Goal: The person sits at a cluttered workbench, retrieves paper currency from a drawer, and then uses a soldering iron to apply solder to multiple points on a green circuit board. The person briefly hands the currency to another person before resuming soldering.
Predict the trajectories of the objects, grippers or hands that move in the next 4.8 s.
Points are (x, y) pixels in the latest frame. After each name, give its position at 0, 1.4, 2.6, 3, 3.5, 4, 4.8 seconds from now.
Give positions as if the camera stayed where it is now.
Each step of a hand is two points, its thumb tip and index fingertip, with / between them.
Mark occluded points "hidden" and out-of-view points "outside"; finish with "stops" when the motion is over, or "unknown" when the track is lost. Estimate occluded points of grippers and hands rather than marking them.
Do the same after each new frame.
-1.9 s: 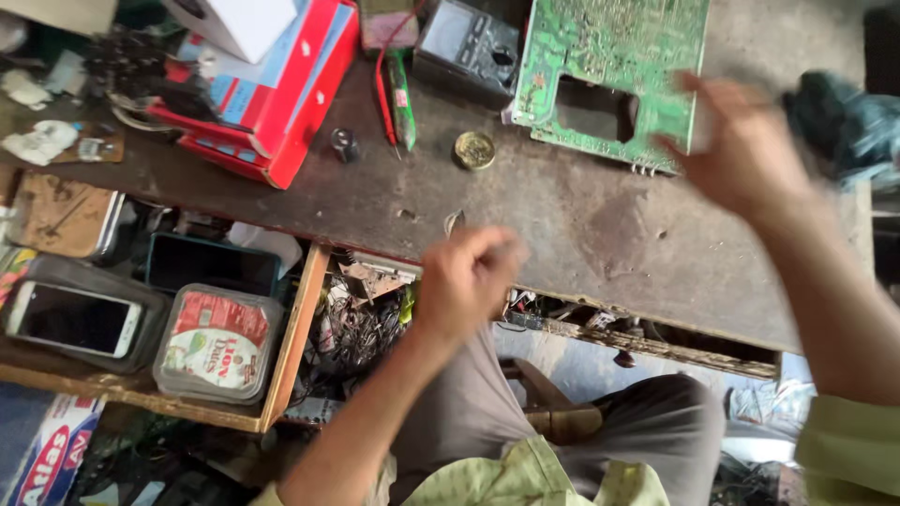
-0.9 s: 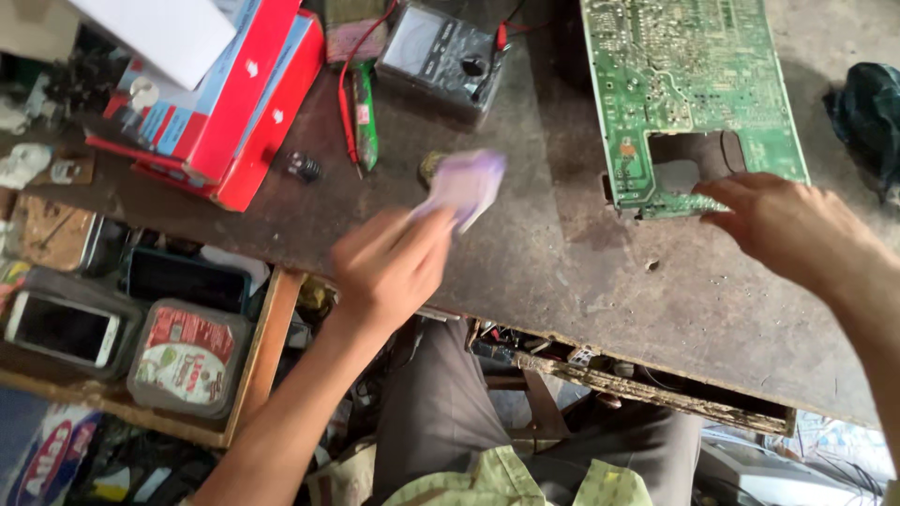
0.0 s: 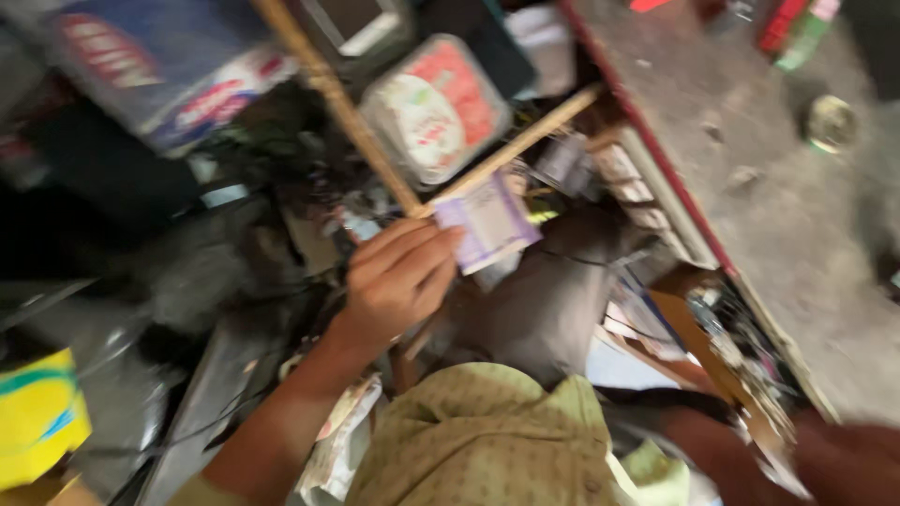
purple banknote: (487, 222) (662, 311) (584, 244) (432, 143) hidden hidden hidden
Lion Dates plastic container: (433, 112) (370, 9) (347, 10) stops
stack of mixed banknotes: hidden (424, 121) (435, 94) (414, 81) (405, 89) (414, 80) (436, 119)
yellow-green banknote: hidden (406, 116) hidden hidden hidden hidden (425, 107)
left hand: (452, 241)/(453, 229) (374, 57)/outside (417, 116)/(413, 73) (418, 99)/(414, 58) (442, 113)/(415, 58) (422, 91)/(414, 48) (425, 165)/(434, 148)

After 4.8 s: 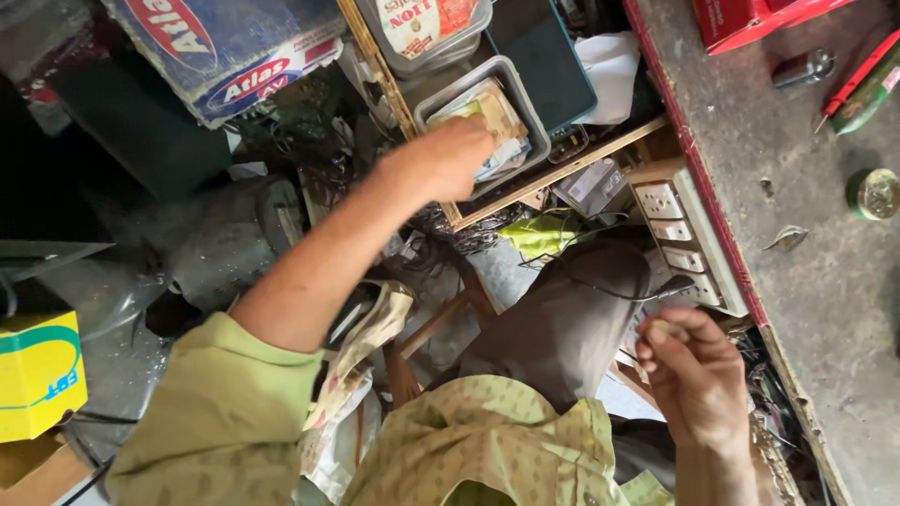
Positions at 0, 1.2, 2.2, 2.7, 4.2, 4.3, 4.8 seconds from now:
yellow-green banknote: (475, 115) (447, 88) (508, 208) (577, 300) outside outside outside
brown banknote: hidden (474, 114) (474, 114) (480, 110) (808, 450) (833, 490) outside
left hand: (465, 172)/(477, 157) (426, 84)/(426, 70) (498, 172)/(505, 176) (458, 134)/(459, 98) (790, 431)/(794, 423) (808, 465)/(806, 461) outside
right hand: (660, 335)/(666, 312) (612, 289)/(605, 265) (545, 267)/(547, 265) (598, 300)/(618, 300) outside outside outside

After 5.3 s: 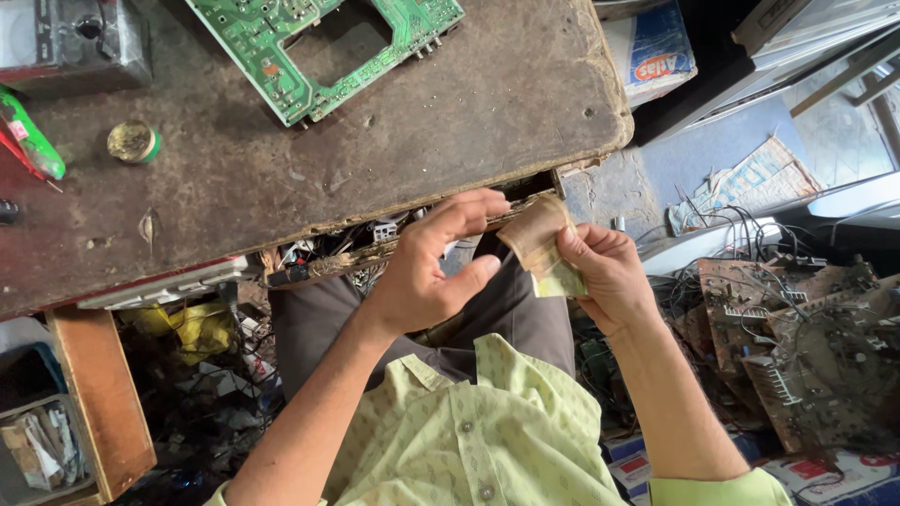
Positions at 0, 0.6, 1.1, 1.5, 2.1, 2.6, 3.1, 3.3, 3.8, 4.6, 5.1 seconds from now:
yellow-green banknote: (558, 278) (531, 299) (554, 246) (544, 235) (518, 260) (548, 241) (534, 225) (535, 205) (546, 202) (521, 233) (500, 291)
brown banknote: (536, 233) (504, 228) (449, 229) (479, 246) (494, 196) (507, 233) (483, 222) (477, 228) (488, 231) (514, 233) (490, 231)
left hand: (484, 260)/(502, 210) (487, 223)/(496, 220) (440, 219)/(431, 206) (471, 242)/(480, 240) (492, 228)/(490, 226) (508, 241)/(510, 215) (492, 224)/(491, 197) (467, 223)/(427, 164) (485, 229)/(482, 218) (489, 220)/(496, 211) (486, 220)/(477, 228)
right hand: (566, 231)/(560, 247) (534, 272)/(534, 269) (566, 243)/(568, 237) (559, 236)/(570, 194) (567, 248)/(563, 246) (552, 226)/(549, 219) (541, 227)/(534, 222) (543, 220)/(543, 216) (512, 228)/(514, 233) (525, 231)/(521, 222) (514, 228)/(503, 219)

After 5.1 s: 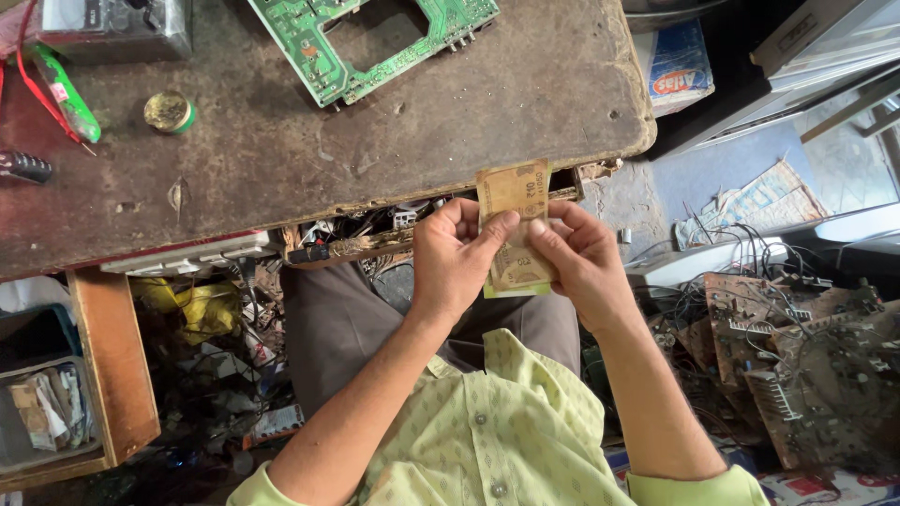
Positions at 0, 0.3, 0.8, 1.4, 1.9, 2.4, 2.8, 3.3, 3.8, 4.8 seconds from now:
Lion Dates plastic container: hidden hidden hidden hidden hidden outside outside outside outside (51, 415)
yellow-green banknote: (515, 288) (517, 247) (518, 233) (492, 224) (489, 230) (393, 236) (104, 195) (91, 204) stops
small coin: hidden hidden hidden hidden (538, 236) (397, 224) (257, 212) (96, 198) stops
left hand: (511, 214)/(501, 222) (514, 222)/(501, 233) (503, 218)/(509, 215) (478, 216)/(482, 214) (481, 230)/(484, 217) (378, 237)/(381, 224) (106, 167)/(19, 151) unknown
right hand: (537, 224)/(526, 215) (541, 216)/(526, 208) (581, 210)/(566, 181) (608, 254)/(587, 226) (541, 236)/(539, 192) (417, 235)/(425, 186) (438, 249)/(434, 209) (520, 171)/(534, 136) (510, 164)/(526, 141) (498, 273)/(503, 236)

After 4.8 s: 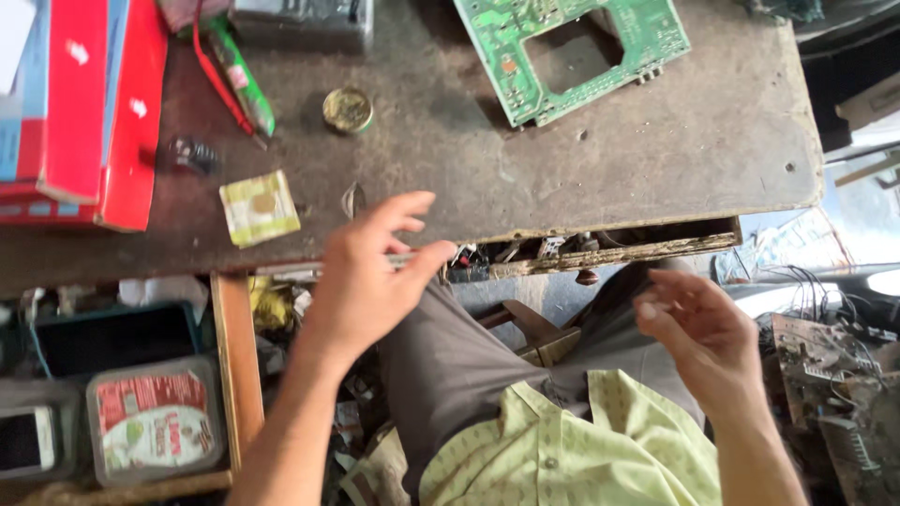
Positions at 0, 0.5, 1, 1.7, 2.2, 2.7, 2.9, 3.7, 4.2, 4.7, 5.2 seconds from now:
green circuit board: (560, 17) (560, 17) outside (606, 40) (572, 176) (581, 174) stops
yellow soldering iron: hidden hidden hidden hidden hidden hidden hidden outside (557, 256) (443, 172) (889, 235)
left hand: (444, 253)/(424, 203) (477, 113)/(451, 78) (457, 14)/outside (446, 77)/(450, 11) (453, 230)/(449, 187) (419, 240)/(401, 201) (335, 279)/(316, 253) (345, 260)/(332, 244) (304, 298)/(288, 281) (286, 301)/(269, 283) (562, 184)/(564, 149)
right hand: (648, 314)/(656, 277) (692, 57)/(697, 33) outside (812, 66)/(749, 63) (696, 233)/(682, 220) (572, 228)/(556, 222) (550, 205)/(529, 190) (881, 363)/(895, 332) (586, 290)/(603, 233) (454, 194)/(451, 153) (879, 261)/outside

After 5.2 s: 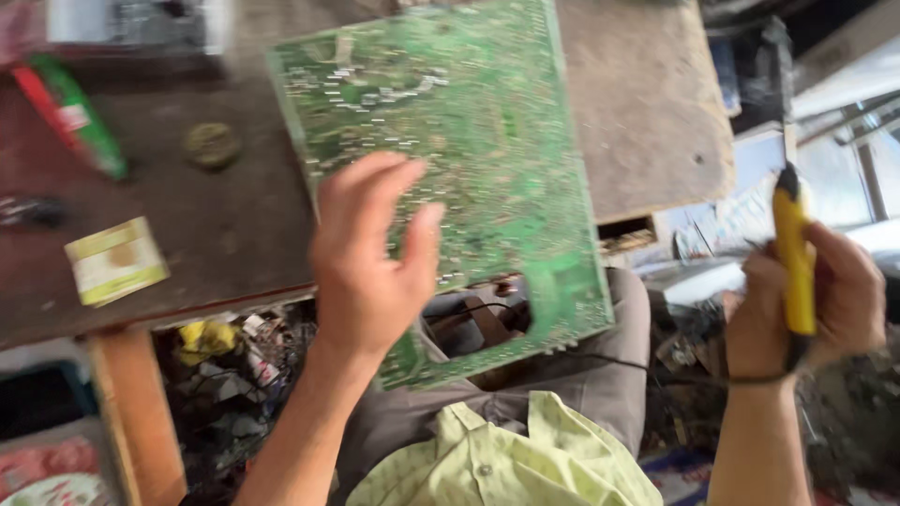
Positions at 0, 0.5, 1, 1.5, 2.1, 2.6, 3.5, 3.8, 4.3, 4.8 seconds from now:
green circuit board: (450, 194) (406, 192) (385, 187) (385, 187) (390, 190) (421, 186) (436, 179) stops
yellow soldering iron: (790, 225) (766, 204) (724, 226) (713, 197) (671, 166) (750, 170) (556, 182) stops
left hand: (428, 208)/(417, 173) (575, 273)/(565, 217) (609, 284)/(567, 185) (603, 287)/(564, 182) (602, 289)/(564, 185) (549, 218)/(545, 171) (394, 159)/(369, 124) (394, 158)/(368, 121) (397, 158)/(370, 120) (385, 161)/(367, 126)
right hand: (780, 254)/(815, 234) (782, 205)/(790, 200) (740, 230)/(738, 218) (727, 202)/(725, 190) (682, 168)/(677, 159) (777, 184)/(770, 175) (598, 183)/(584, 178) stops

